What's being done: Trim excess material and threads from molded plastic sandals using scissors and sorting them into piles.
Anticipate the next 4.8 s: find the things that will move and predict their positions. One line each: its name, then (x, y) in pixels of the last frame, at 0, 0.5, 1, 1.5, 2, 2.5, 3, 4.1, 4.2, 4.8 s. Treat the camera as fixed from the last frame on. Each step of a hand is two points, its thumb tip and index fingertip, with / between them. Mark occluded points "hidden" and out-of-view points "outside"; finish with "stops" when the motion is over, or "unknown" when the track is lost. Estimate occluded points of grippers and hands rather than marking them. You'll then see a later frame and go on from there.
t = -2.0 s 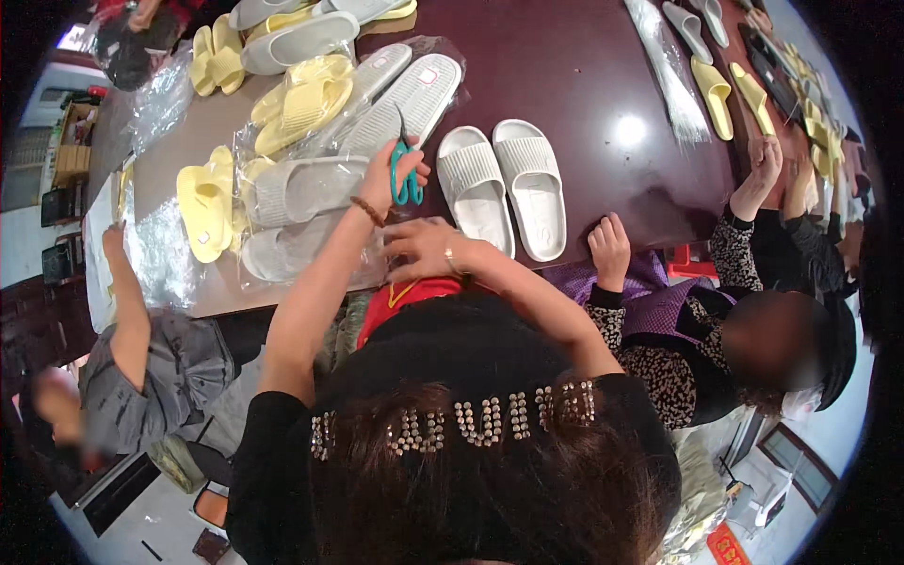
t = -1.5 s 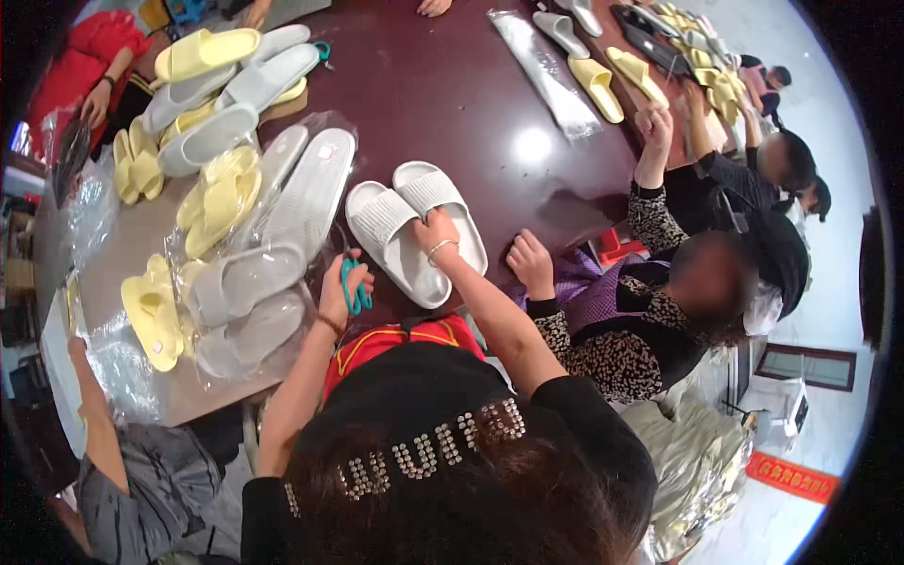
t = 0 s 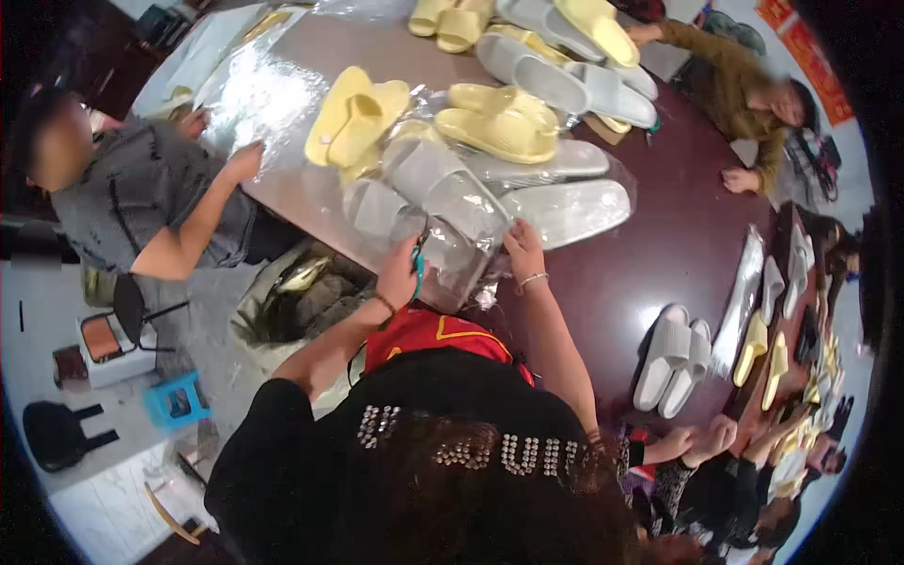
teal-handled scissors: (418, 256) (334, 119) (339, 76) (501, 139) (556, 342) (533, 307) (547, 295) (516, 295) (512, 293) (517, 298)
yellow sandal: (336, 113) (338, 100) (360, 72) (570, 149) (575, 300) (574, 302) (572, 302) (577, 306) (578, 307) (563, 314)
yellow sandal: (373, 120) (373, 120) (387, 97) (648, 210) (583, 352) (585, 354) (590, 339) (603, 341) (603, 341) (592, 351)
left hand: (429, 262)/(422, 235) (335, 129)/(329, 113) (340, 89)/(335, 71) (522, 163)/(521, 121) (548, 338)/(565, 323) (523, 311)/(535, 285) (530, 309)/(551, 279) (518, 318)/(521, 287) stops
right hand: (506, 237)/(518, 222) (549, 279)/(556, 272) (545, 314)/(551, 309) (605, 244)/(645, 238) (585, 368)/(592, 366) (566, 347)/(579, 347) (574, 306)/(588, 326) (559, 302)/(563, 307) (558, 313)/(561, 317) (597, 333)/(589, 329)

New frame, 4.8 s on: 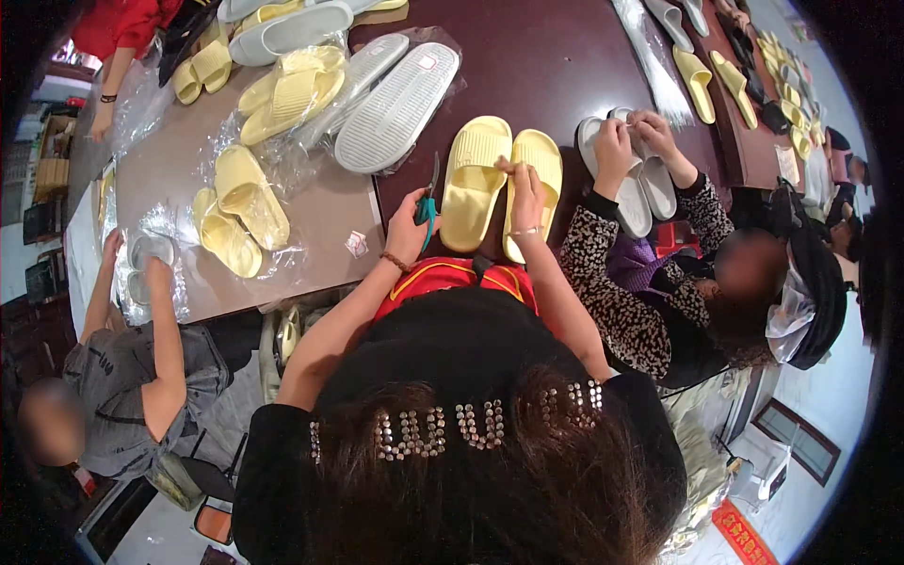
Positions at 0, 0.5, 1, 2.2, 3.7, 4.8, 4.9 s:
teal-handled scissors: (428, 202) (439, 202) (447, 204) (404, 151) (465, 163) (377, 215) (368, 232)
yellow sandal: (475, 179) (473, 184) (476, 186) (464, 158) (447, 143) (566, 67) (596, 81)
yellow sandal: (534, 188) (532, 192) (535, 188) (530, 147) (527, 134) (604, 72) (638, 80)
left hand: (441, 219)/(425, 190) (448, 212)/(435, 186) (456, 217)/(441, 190) (423, 164)/(397, 140) (473, 168)/(481, 148) (388, 213)/(374, 197) (378, 225)/(366, 210)
right hand: (519, 169)/(509, 172) (510, 183)/(514, 185) (494, 188)/(513, 190) (497, 165)/(503, 166) (492, 169)/(492, 164) (586, 75)/(588, 69) (626, 90)/(630, 83)

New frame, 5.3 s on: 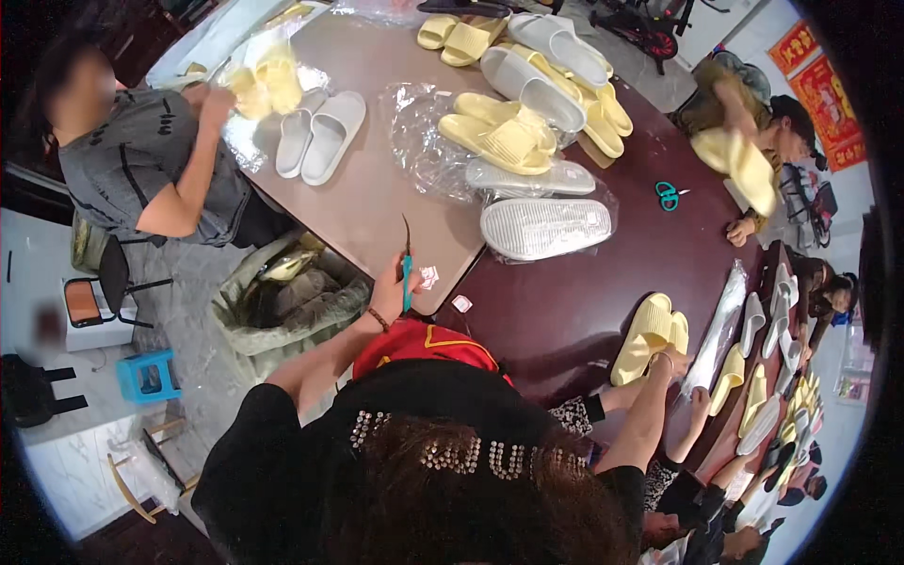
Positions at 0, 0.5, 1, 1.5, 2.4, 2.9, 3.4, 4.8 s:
teal-handled scissors: (407, 266) (404, 234) (381, 228) (382, 240) (383, 226) (489, 252) (531, 260) (523, 268)
yellow sandal: (672, 343) (667, 368) stops
grey sandal: (533, 88) (533, 88) (535, 88) (547, 86) (567, 68) (577, 297) (538, 361) (525, 359)
grey sandal: hidden hidden hidden hidden (524, 66) (549, 266) (576, 302) (571, 313)
left hand: (417, 273)/(413, 251) (407, 246)/(401, 220) (382, 247)/(385, 215) (380, 257)/(384, 231) (385, 231)/(386, 207) (505, 255)/(504, 251) (538, 281)/(536, 257) (521, 279)/(526, 255)
right hand: (672, 346)/(685, 354) (626, 240)/(632, 231) (542, 103)/(567, 95) (551, 65)/(573, 68) (603, 55)/(600, 51) (619, 310)/(623, 301) (554, 355)/(556, 349) (566, 331)/(561, 326)

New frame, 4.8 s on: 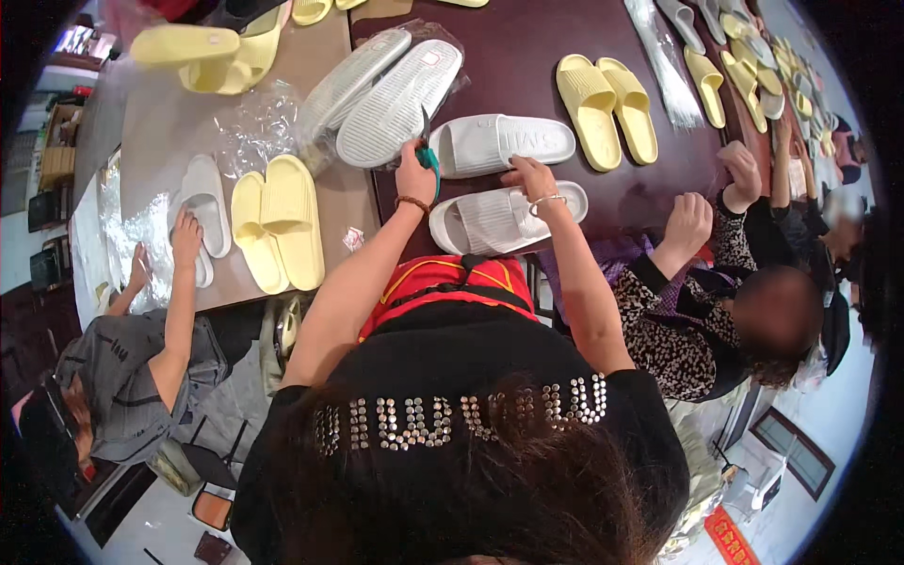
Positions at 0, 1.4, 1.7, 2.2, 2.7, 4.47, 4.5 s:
teal-handled scissors: (427, 153) (423, 163) (419, 182) (430, 190) (443, 190) (432, 217) (448, 213)
grey sandal: (506, 219) (471, 221) (473, 221) (491, 226) (506, 222) (486, 177) (486, 172)
grey sandal: (501, 144) (501, 144) (504, 146) (509, 150) (509, 150) (554, 136) (555, 135)
left hand: (435, 162)/(418, 141) (442, 177)/(416, 150) (439, 196)/(415, 166) (448, 202)/(424, 176) (459, 202)/(443, 178) (432, 191)/(440, 170) (451, 197)/(462, 176)
right hand: (514, 164)/(507, 163) (496, 213)/(494, 219) (512, 165)/(511, 160) (546, 224)/(540, 213) (527, 190)/(532, 185) (534, 168)/(535, 146) (532, 167)/(534, 144)

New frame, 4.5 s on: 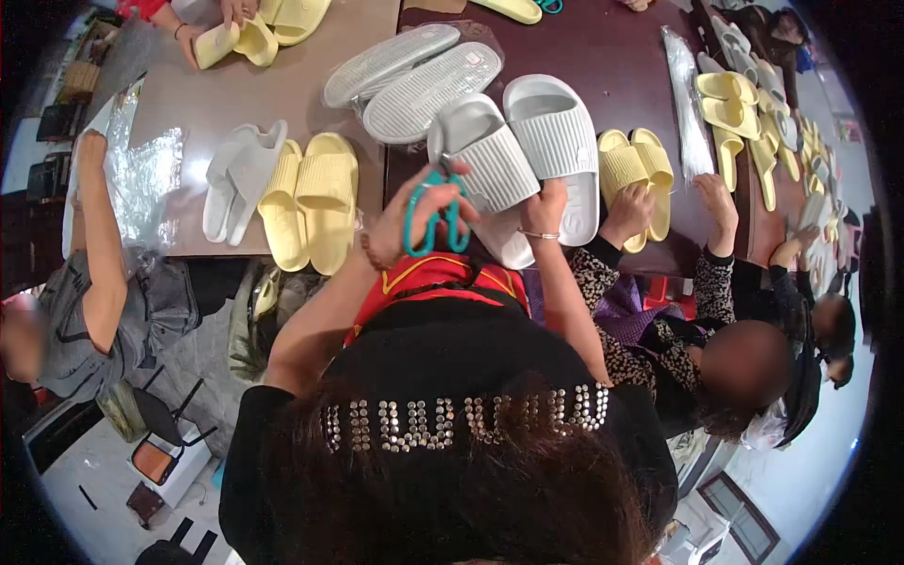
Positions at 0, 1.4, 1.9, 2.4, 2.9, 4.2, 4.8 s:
teal-handled scissors: (439, 198) (394, 213) (335, 279) (299, 205) (312, 188) (409, 203) (407, 200)
grey sandal: (483, 172) (547, 79) (577, 72) (589, 97) stops
grey sandal: (554, 153) (611, 83) (603, 40) (607, 66) (621, 82) stops
yellow sandal: (284, 205) (284, 205) (284, 205) (278, 207) (283, 175) (471, 188) (468, 188)
yellow sandal: (328, 199) (328, 199) (328, 199) (329, 197) (361, 181) (538, 201) (533, 199)
left hand: (445, 183)/(459, 169) (405, 202)/(407, 191) (343, 263)/(335, 257) (305, 207)/(287, 198) (316, 187)/(302, 169) (424, 211)/(416, 186) (423, 209)/(416, 185)
right hand: (527, 179)/(534, 158) (604, 91)/(601, 85) (605, 63)/(607, 62) (606, 78)/(628, 73) (459, 175)/(456, 145) (481, 216)/(490, 202) (486, 238)/(494, 233)

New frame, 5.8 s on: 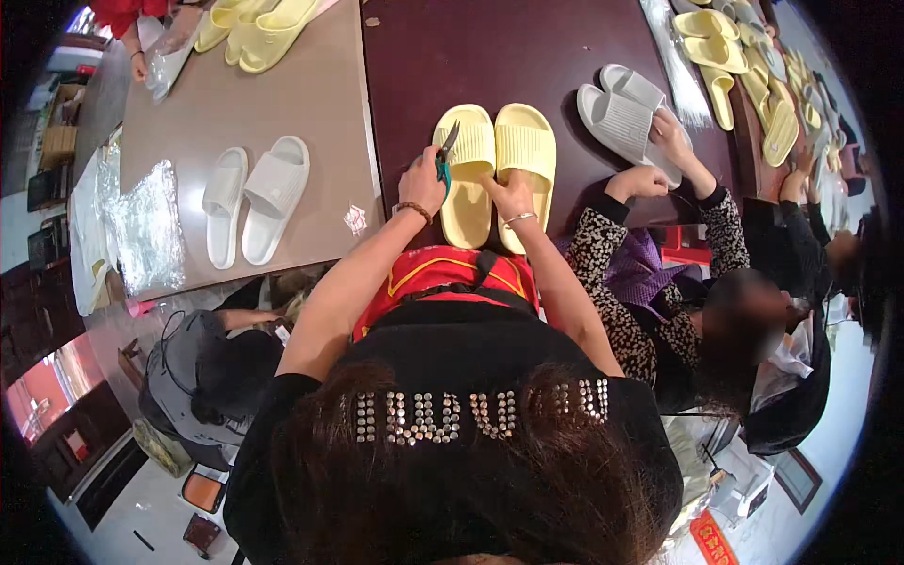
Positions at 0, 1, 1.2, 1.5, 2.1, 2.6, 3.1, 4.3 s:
teal-handled scissors: (444, 158) (467, 170) (454, 170) (438, 166) (367, 149) (381, 172) (347, 158) (288, 195)
yellow sandal: (465, 172) (440, 135) (452, 142) (436, 172) (464, 196) (454, 213) (460, 185) (576, 83)
yellow sandal: (524, 172) (533, 126) (535, 132) (515, 138) (506, 139) (488, 142) (496, 130) (613, 87)
grey sandal: (274, 198) (274, 198) (274, 198) (274, 198) (274, 198) (274, 198) (350, 160) (349, 162)
grey sandal: (223, 206) (223, 206) (223, 206) (223, 206) (223, 206) (223, 206) (223, 206) (278, 184)
left hand: (440, 172)/(435, 148) (473, 163)/(494, 147) (460, 161)/(479, 145) (444, 155)/(462, 145) (370, 157)/(356, 123) (379, 173)/(385, 139) (364, 152)/(358, 124) (295, 197)/(281, 187)
right hand: (487, 178)/(501, 182) (499, 178)/(502, 174) (503, 176)/(505, 177) (502, 181)/(505, 182) (498, 184)/(505, 177) (498, 196)/(504, 192) (500, 166)/(500, 161) (482, 91)/(475, 84)

